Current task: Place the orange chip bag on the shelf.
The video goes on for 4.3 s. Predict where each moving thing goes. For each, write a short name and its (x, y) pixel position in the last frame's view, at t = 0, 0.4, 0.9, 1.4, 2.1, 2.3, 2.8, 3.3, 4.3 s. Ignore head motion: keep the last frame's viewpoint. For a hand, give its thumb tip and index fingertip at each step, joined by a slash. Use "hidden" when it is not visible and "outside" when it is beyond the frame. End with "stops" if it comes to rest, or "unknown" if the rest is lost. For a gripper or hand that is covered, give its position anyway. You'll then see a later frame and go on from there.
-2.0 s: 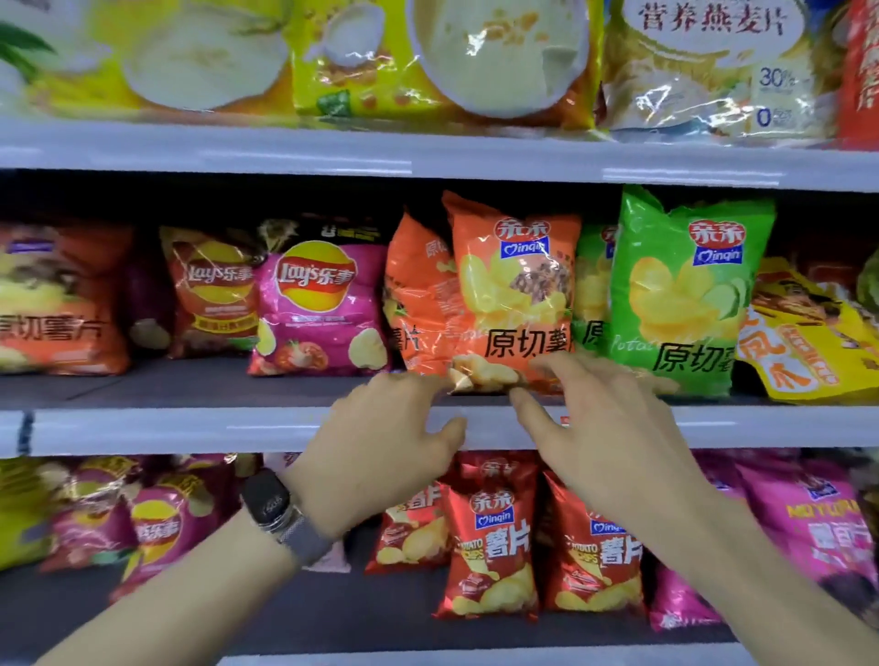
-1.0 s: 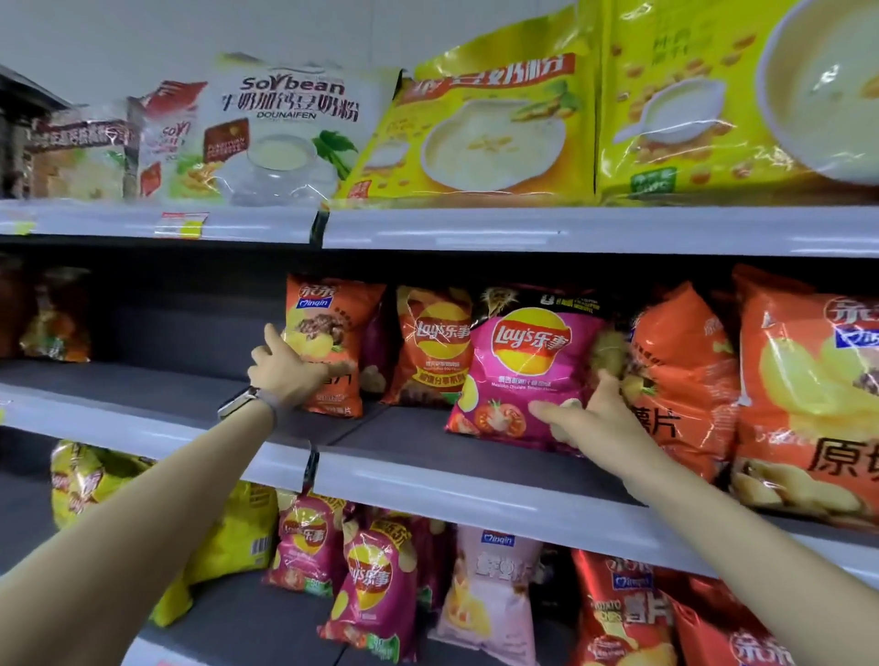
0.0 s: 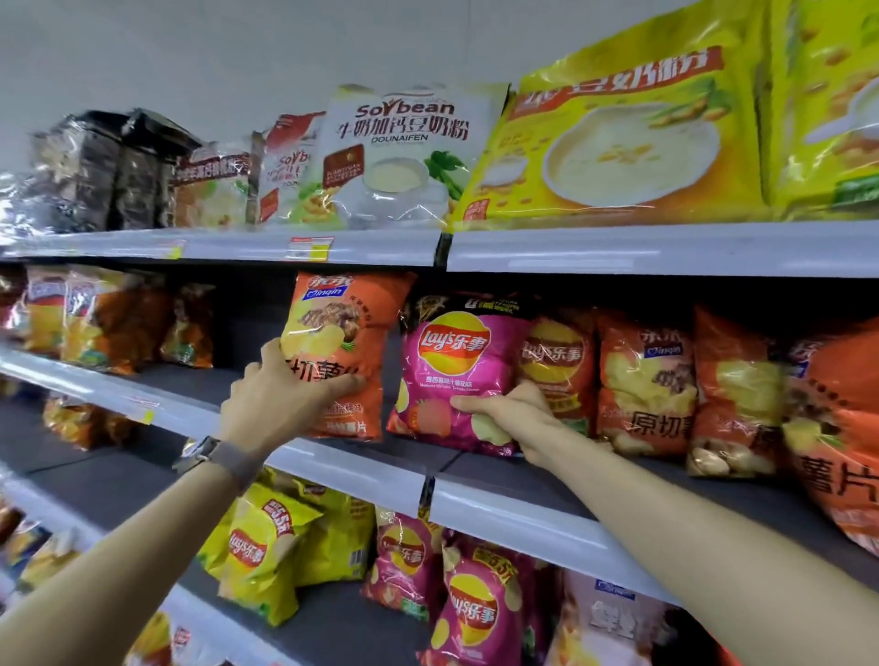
orange Qinqin chip bag: (339, 354) (346, 372) (424, 377) (634, 393) (727, 405) (728, 405) (730, 402) (761, 411) hidden
pink Lay's chip bag: (459, 373) (428, 367) (423, 365) (418, 363) (418, 363) (418, 363) (418, 363) (418, 363) hidden
left hand: (364, 373)/(293, 353) (368, 397)/(301, 366) (452, 400)/(379, 362) (676, 424)/(567, 382) (728, 392)/(642, 374) (731, 412)/(650, 391) (726, 437)/(674, 448) (773, 484)/(734, 438) unknown
right hand: (444, 404)/(473, 399) (397, 388)/(433, 407) (469, 382)/(475, 388) (676, 469)/(674, 422) (772, 513)/(775, 491) (771, 515)/(782, 497) (769, 512)/(786, 512) (872, 533)/(858, 507) unknown

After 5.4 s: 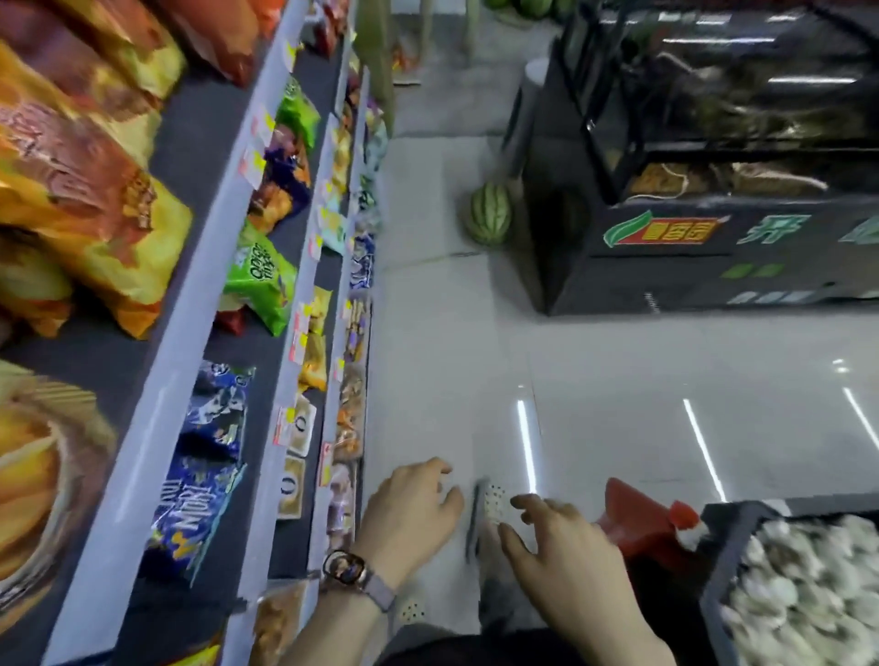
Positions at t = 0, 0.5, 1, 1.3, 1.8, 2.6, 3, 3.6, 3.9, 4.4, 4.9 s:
left hand: (458, 481)/(452, 460) (488, 277)/(484, 273) (436, 176)/(431, 178) (424, 124)/(419, 127) (412, 85)/(400, 96) outside unknown
right hand: (499, 518)/(508, 496) (528, 273)/(526, 269) (475, 165)/(475, 169) (460, 122)/(461, 127) (432, 74)/(424, 80) outside outside unknown

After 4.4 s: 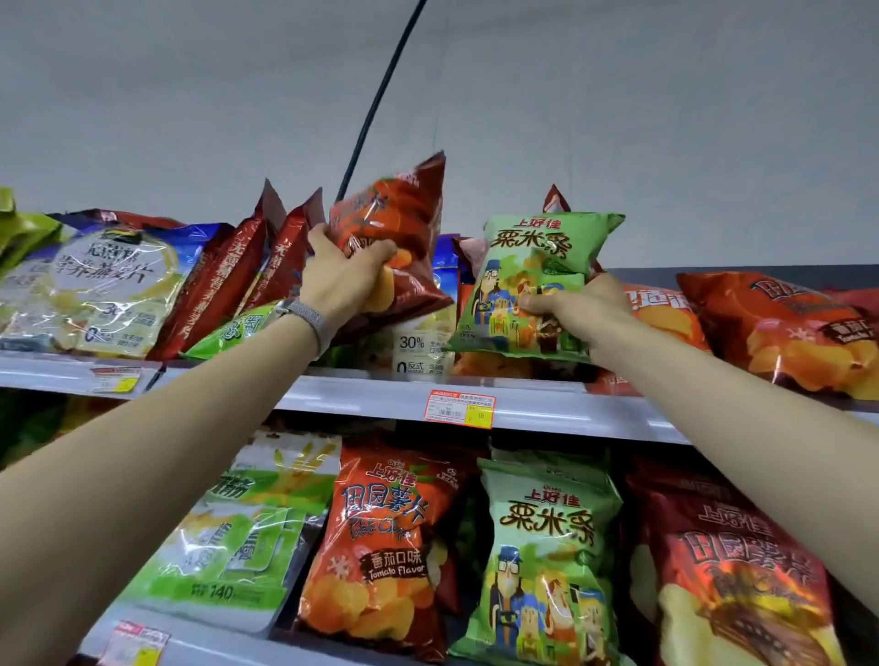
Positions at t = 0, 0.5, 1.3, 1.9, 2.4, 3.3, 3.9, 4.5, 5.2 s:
red-orange tomato chip bag: (389, 247) (361, 182) (520, 313) (523, 320) (478, 327) stops
green corn stick snack bag: (533, 286) (389, 327) (392, 317) stops
orange wavy chip bag with white lettering: (662, 323) (662, 323) (662, 323) (662, 323) (658, 338) (672, 315) (611, 196) (715, 196) (803, 326)
red-orange tomato chip bag: (786, 334) (786, 334) (786, 334) (786, 334) (777, 336) outside (701, 317) (653, 331) (653, 331)
left hand: (392, 240)/(327, 225) (361, 169)/(290, 144) (547, 307)/(492, 265) (597, 327)/(555, 297) (686, 328)/(599, 319) (724, 300)/(610, 294) (666, 177)/(561, 197) (773, 181)/(631, 191) outside/(750, 276)
right hand: (503, 301)/(549, 288) (377, 327)/(424, 327) (657, 348)/(658, 345) (710, 339)/(711, 319) (780, 321)/(824, 328) outside (684, 320)/(766, 281) (764, 361)/(781, 340) outside

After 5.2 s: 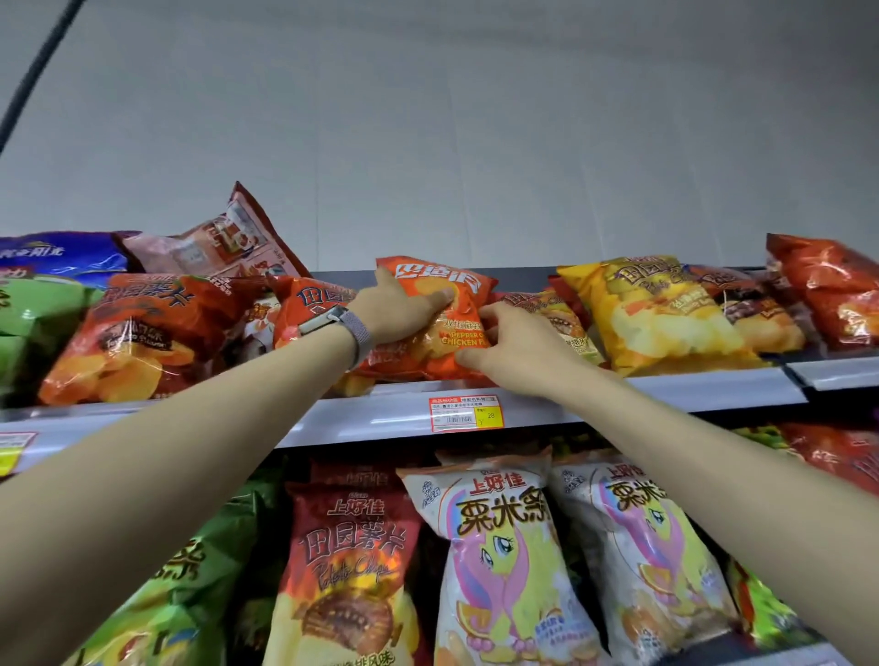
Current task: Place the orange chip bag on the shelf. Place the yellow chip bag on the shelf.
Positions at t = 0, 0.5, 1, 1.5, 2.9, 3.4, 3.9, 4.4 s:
orange wavy chip bag with white lettering: (430, 319) (424, 333) (423, 335) (445, 337) stops
yellow Oishi chip bag: (657, 316) (657, 316) (657, 316) (657, 316) (690, 242) (755, 219) (736, 242) (729, 244)
red steak-flavor chip bag: (552, 327) (552, 327) (552, 327) (552, 327) (550, 333) (569, 331) (597, 328) (593, 255)
left hand: (451, 281)/(387, 275) (416, 357)/(388, 323) (412, 363)/(395, 327) (481, 354)/(474, 354) (584, 335)/(520, 345) (580, 337)/(551, 343) (602, 316)/(598, 327) (592, 237)/(579, 252)
right hand: (451, 352)/(471, 320) (432, 363)/(453, 302) (440, 356)/(460, 317) (531, 336)/(544, 326) (708, 246)/(749, 214) (756, 226)/(830, 183) (731, 251)/(807, 202) (714, 251)/(795, 209)

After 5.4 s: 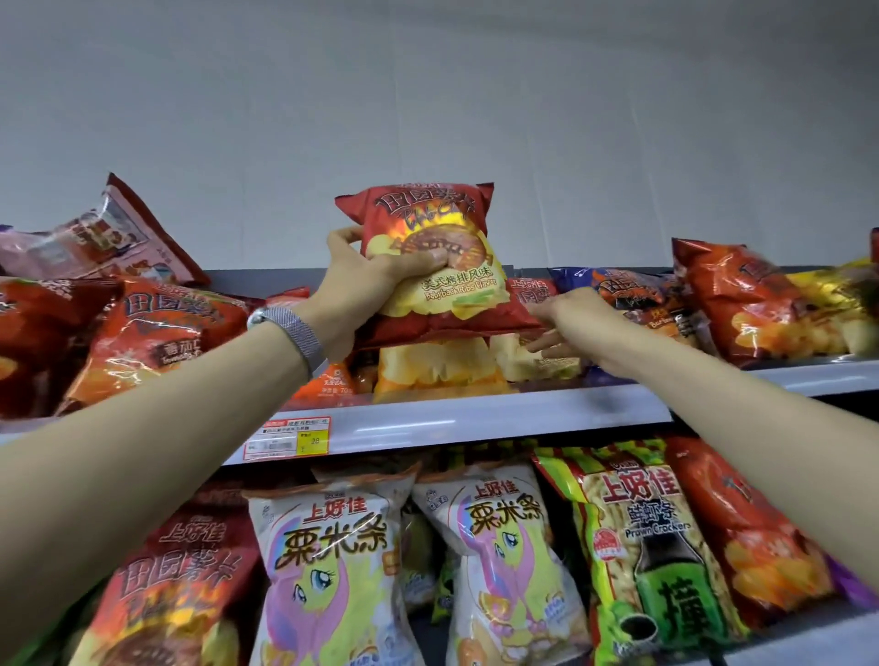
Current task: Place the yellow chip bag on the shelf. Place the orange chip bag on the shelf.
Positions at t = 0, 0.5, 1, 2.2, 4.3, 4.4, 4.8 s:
red steak-flavor chip bag: (433, 264) (520, 305) (513, 320) (463, 308) stops
orange tomato chip bag: (742, 302) (742, 302) (742, 302) (742, 302) (735, 212) (733, 203) (722, 187)
blue barbecue chip bag: hidden hidden hidden (876, 302) hidden (779, 307) (773, 292)
left hand: (443, 261)/(376, 239) (575, 297)/(483, 262) (570, 328)/(495, 299) (784, 338)/(747, 337) (784, 223)/(715, 208) (790, 217)/(700, 202) (782, 192)/(689, 190)
right hand: (527, 309)/(523, 322) (573, 325)/(575, 321) (592, 354)/(593, 330) (850, 331)/(836, 307) unknown

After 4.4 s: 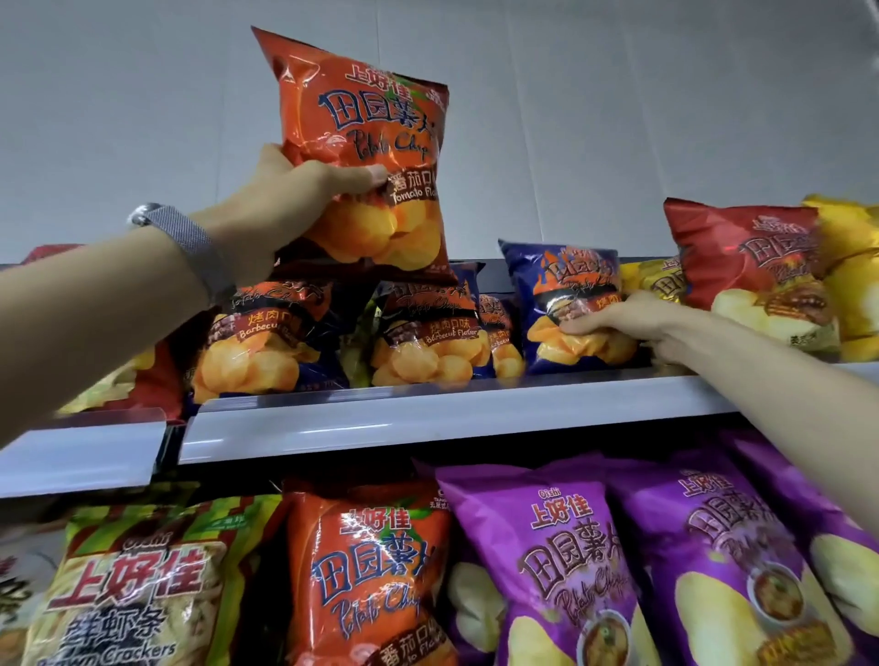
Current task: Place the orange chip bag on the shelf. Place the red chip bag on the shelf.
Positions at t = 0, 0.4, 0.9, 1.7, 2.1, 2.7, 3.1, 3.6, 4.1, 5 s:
orange tomato chip bag: (364, 158) (323, 132) (422, 108) (584, 244) (590, 295) (588, 319) (614, 319) (646, 325) stops
blue barbecue chip bag: (570, 308) (483, 286) (440, 316) (448, 293) stops
red steak-flavor chip bag: (753, 282) (753, 282) (753, 282) (753, 282) (753, 282) (753, 282) (753, 282) (753, 282) (748, 284) (679, 207)
yellow Oishi chip bag: (852, 277) (852, 277) (852, 277) (852, 277) (852, 277) (852, 277) (852, 277) (852, 277) (852, 277) (829, 279)
left hand: (396, 172)/(341, 161) (348, 129)/(298, 141) (444, 101)/(394, 118) (642, 238)/(555, 235) (625, 303)/(581, 307) (580, 324)/(555, 334) (580, 317)/(591, 323) (733, 323)/(712, 326) (833, 303)/(719, 307) (771, 206)/(686, 211)
right hand: (570, 331)/(579, 326) (462, 306)/(530, 266) (420, 337)/(490, 291) (656, 345)/(638, 320) (650, 357)/(652, 361) (626, 342)/(626, 362) (629, 346)/(639, 371) (770, 315)/(748, 307) outside outside/(876, 291)

